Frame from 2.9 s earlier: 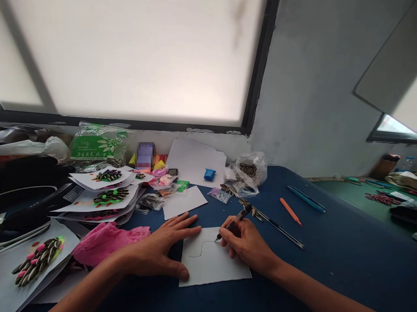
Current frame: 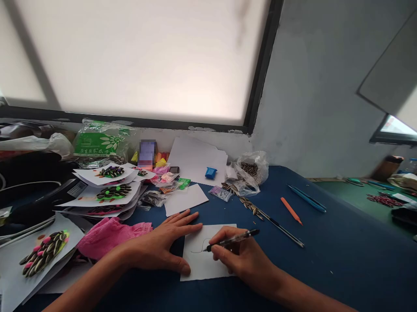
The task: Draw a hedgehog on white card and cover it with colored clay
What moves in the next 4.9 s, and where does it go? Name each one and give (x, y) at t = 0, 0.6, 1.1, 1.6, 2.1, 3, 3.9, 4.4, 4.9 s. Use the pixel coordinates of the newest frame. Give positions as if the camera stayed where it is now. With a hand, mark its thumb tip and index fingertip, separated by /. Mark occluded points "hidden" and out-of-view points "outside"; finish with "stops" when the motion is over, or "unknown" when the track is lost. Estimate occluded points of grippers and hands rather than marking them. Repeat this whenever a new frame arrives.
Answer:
black pen: (231, 240) (220, 247) (220, 248) (225, 247) (234, 240) (241, 230) (242, 229) (238, 230) (228, 242)
right hand: (212, 248)/(210, 248) (200, 254)/(196, 252) (200, 255)/(195, 254) (206, 256)/(203, 258) (217, 252)/(219, 259) (234, 245)/(237, 250) (235, 241)/(237, 246) (221, 236)/(219, 242) (210, 244)/(207, 245)

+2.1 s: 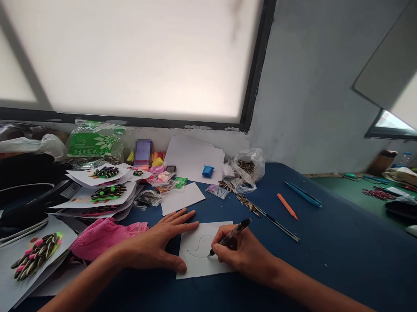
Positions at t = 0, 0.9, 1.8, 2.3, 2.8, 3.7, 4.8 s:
black pen: (230, 237) (237, 227) (238, 225) (234, 227) (223, 239) (226, 240) (234, 237)
right hand: (213, 249)/(215, 256) (230, 241)/(233, 246) (231, 238)/(233, 243) (217, 233)/(215, 239) (206, 242)/(203, 243) (208, 243)/(207, 251) (214, 244)/(219, 253)

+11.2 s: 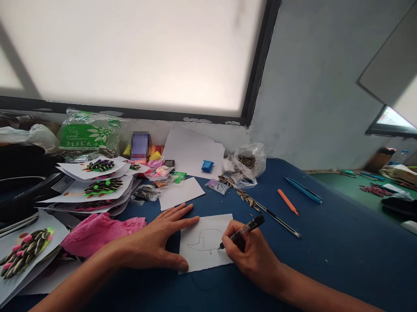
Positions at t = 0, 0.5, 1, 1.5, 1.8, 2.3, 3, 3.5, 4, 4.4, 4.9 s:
black pen: (241, 234) (241, 235) (241, 234) (240, 234) (240, 232) (249, 223) (244, 223) (245, 223) (238, 209) (248, 216) (223, 216)
right hand: (222, 238)/(229, 248) (222, 240)/(230, 249) (223, 240)/(231, 248) (223, 239)/(231, 248) (222, 236)/(230, 247) (230, 217)/(223, 215) (248, 212)/(231, 206) (240, 212)/(238, 210) (244, 212)/(235, 215) (232, 221)/(227, 217) (208, 218)/(213, 231)

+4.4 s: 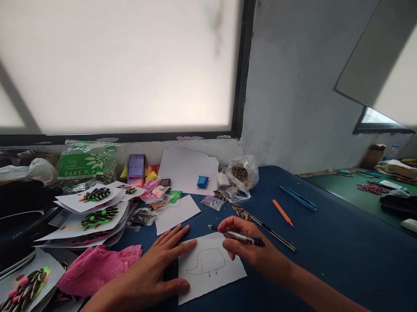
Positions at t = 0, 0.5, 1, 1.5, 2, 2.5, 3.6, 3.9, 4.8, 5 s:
black pen: (237, 235) (214, 237) (217, 247) (214, 248) (214, 249) (214, 249) (218, 243) (216, 244) (219, 240) (218, 241)
right hand: (221, 242)/(218, 237) (199, 241)/(205, 254) (205, 248)/(205, 260) (201, 252)/(203, 262) (201, 251)/(203, 261) (201, 252)/(203, 263) (202, 246)/(206, 258) (202, 247)/(207, 261) (205, 242)/(209, 257) (204, 244)/(208, 259)

